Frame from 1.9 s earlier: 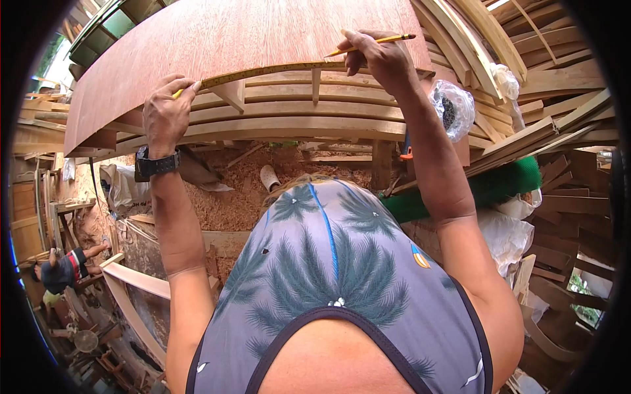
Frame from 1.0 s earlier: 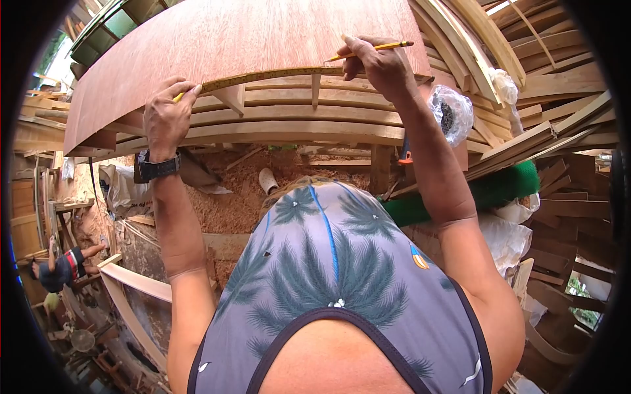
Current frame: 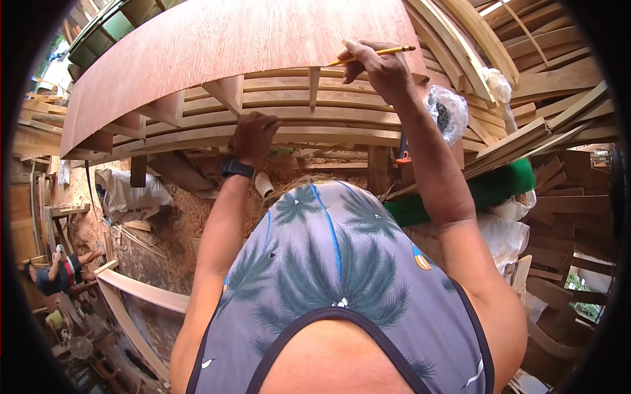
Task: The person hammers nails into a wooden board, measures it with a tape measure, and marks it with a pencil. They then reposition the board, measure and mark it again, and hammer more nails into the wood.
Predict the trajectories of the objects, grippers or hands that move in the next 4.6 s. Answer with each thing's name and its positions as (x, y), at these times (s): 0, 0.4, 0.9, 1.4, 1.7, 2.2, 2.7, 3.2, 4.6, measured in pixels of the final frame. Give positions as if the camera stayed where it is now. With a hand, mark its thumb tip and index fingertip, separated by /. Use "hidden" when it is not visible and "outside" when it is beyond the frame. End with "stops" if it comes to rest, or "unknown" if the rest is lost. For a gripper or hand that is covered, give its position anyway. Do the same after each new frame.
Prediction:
yellow pencil: (372, 54) (391, 95) (367, 103) (375, 74) (373, 73) (373, 72) (369, 101) (376, 111) (376, 111)
yellow tape measure: (234, 114) (262, 111) (270, 113) stops
claw hammer with orange and black handle: (402, 148) (402, 148) (402, 148) (402, 148) (402, 148) (402, 148) (402, 148) (402, 148) (408, 118)
clear plastic bag of nails: (446, 114) (446, 114) (446, 114) (446, 114) (446, 114) (446, 114) (446, 114) (446, 114) (495, 125)
small plywood offcut: (453, 150) (453, 150) (453, 150) (453, 150) (453, 150) (453, 150) (453, 150) (440, 140) (474, 139)
left hand: (277, 123)/(275, 120) (294, 113)/(287, 104) (326, 81)/(311, 70) (316, 72)/(316, 71) (315, 74)/(316, 69) (316, 75)/(316, 74) (318, 95)/(309, 87) (310, 125)/(306, 120) (407, 152)/(400, 157)
right hand: (347, 46)/(341, 61) (366, 90)/(361, 94) (352, 114)/(350, 110) (354, 64)/(346, 61) (355, 62)/(344, 62) (351, 62)/(349, 64) (374, 112)/(372, 110) (461, 134)/(467, 132) (512, 152)/(505, 154)

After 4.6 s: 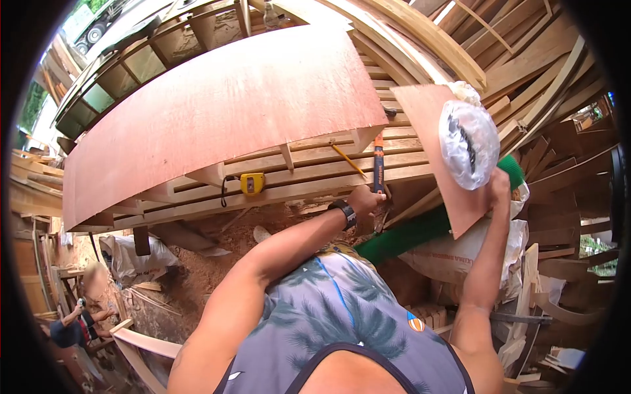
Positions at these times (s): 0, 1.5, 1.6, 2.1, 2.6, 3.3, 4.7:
claw hammer with orange and black handle: (379, 165) (379, 160) (379, 160) (384, 157) (427, 157) (371, 196) (331, 190)
clear plastic bag of nails: (467, 144) (158, 95) stops
small plywood offcut: (449, 165) (170, 118) stops
left hand: (385, 194)/(381, 199) (154, 92)/(149, 98) (147, 89)/(140, 98) (223, 132)/(231, 124) (277, 128)/(277, 123) (274, 124)/(272, 126) (275, 129)/(274, 128)
right hand: (489, 165)/(483, 168) (397, 61)/(398, 65) (413, 109)/(417, 113) (385, 169)/(387, 164) (410, 182)/(418, 174) (367, 206)/(366, 190) (355, 185)/(331, 150)

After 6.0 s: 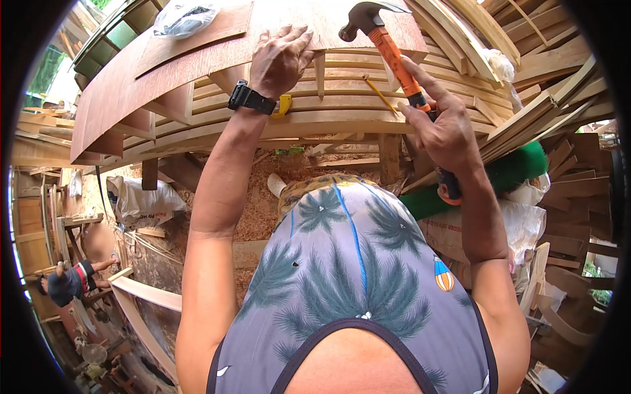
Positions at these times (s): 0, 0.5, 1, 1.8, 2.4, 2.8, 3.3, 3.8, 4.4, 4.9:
yellow tape measure: (283, 104) (283, 104) (283, 104) (283, 104) (283, 104) (283, 104) (283, 104) (283, 104) (277, 129) (177, 128)
claw hammer with orange and black handle: (409, 87) (399, 72) (392, 50) (375, 59) (389, 29) (377, 52) (392, 19) (402, 31) stops
left hand: (311, 50)/(311, 31) (311, 50)/(311, 31) (310, 49)/(311, 32) (318, 55)/(296, 19) (310, 54)/(299, 21) (314, 57)/(302, 21) (241, 93)/(234, 91) (245, 109)/(241, 103) (276, 127)/(279, 112) (185, 132)/(186, 130)
right hand: (409, 109)/(404, 64) (403, 93)/(392, 47) (402, 68)/(383, 25) (392, 79)/(366, 40) (408, 59)/(386, 6) (387, 72)/(376, 38) (394, 26)/(390, 7) (313, 86)/(316, 83) (287, 122)/(282, 117) (267, 98)/(253, 98)

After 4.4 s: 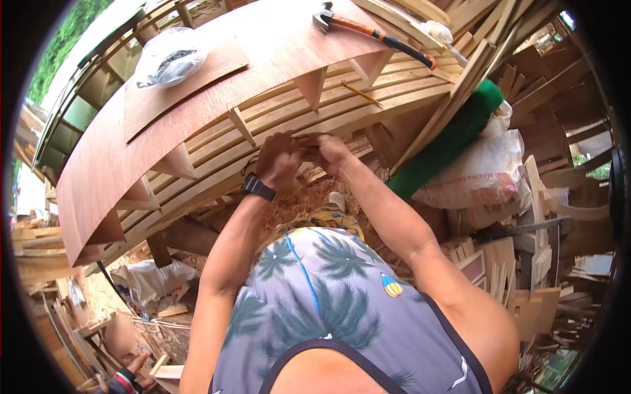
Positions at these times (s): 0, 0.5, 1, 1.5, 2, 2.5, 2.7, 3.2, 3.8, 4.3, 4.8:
yellow tape measure: (294, 150) (196, 180) (126, 224) (129, 216) (124, 213) (122, 212) (124, 209) (121, 210) stops
left hand: (297, 147)/(293, 133) (206, 182)/(204, 181) (131, 210)/(126, 206) (129, 202)/(126, 198) (128, 198)/(124, 195) stops
right hand: (303, 140)/(294, 137) (289, 121)/(278, 123) (314, 82)/(309, 78) (323, 77)/(317, 73) (325, 77)/(318, 72) (310, 89)/(302, 81) (280, 121)/(272, 115) (366, 100)/(370, 95) (370, 98)/(371, 94) (372, 99)/(372, 96) (350, 113)/(354, 110)

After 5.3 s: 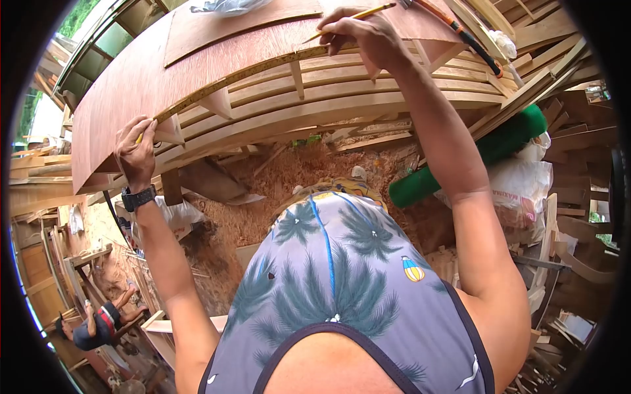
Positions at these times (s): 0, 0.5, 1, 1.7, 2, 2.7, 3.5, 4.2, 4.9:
yellow pencil: (350, 21) (339, 20) (337, 20) (338, 19) (339, 21) (393, 45) (413, 68) (419, 75) (419, 75)
yellow tape measure: (139, 137) (139, 138) (139, 137) (139, 138) (139, 138) (149, 157) (349, 87) stops
left hand: (150, 123)/(148, 119) (151, 123)/(148, 119) (151, 123)/(148, 119) (151, 124)/(148, 119) (150, 124)/(148, 119) (157, 148)/(150, 134) (364, 83)/(361, 79) outside outside
right hand: (333, 23)/(323, 27) (331, 23)/(320, 30) (330, 24)/(317, 32) (328, 23)/(317, 30) (328, 26)/(316, 34) (383, 51)/(366, 53) (417, 73)/(414, 70) (461, 22)/(457, 17) (454, 27)/(463, 26)

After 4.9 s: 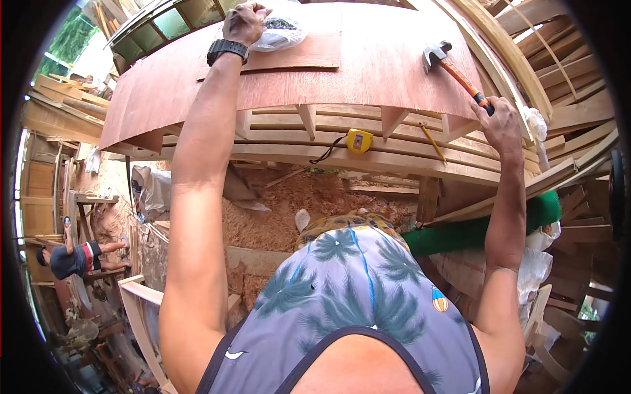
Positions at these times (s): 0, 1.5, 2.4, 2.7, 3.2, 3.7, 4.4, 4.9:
claw hammer with orange and black handle: (476, 96) (373, 144) (366, 135) (363, 130) (358, 130) (363, 127) (371, 176) (362, 195)
left hand: (271, 11)/(265, 12) (293, 88)/(290, 64) (295, 90)/(290, 64) (296, 89)/(288, 63) (298, 89)/(287, 61) (297, 90)/(288, 65) (290, 106)/(289, 88) (290, 103)/(289, 89)
right hand: (474, 103)/(487, 102) (342, 186)/(351, 189) (353, 156)/(350, 102) (352, 153)/(345, 101) (348, 145)/(330, 100) (353, 149)/(335, 105) (364, 200)/(361, 154) (354, 214)/(352, 171)

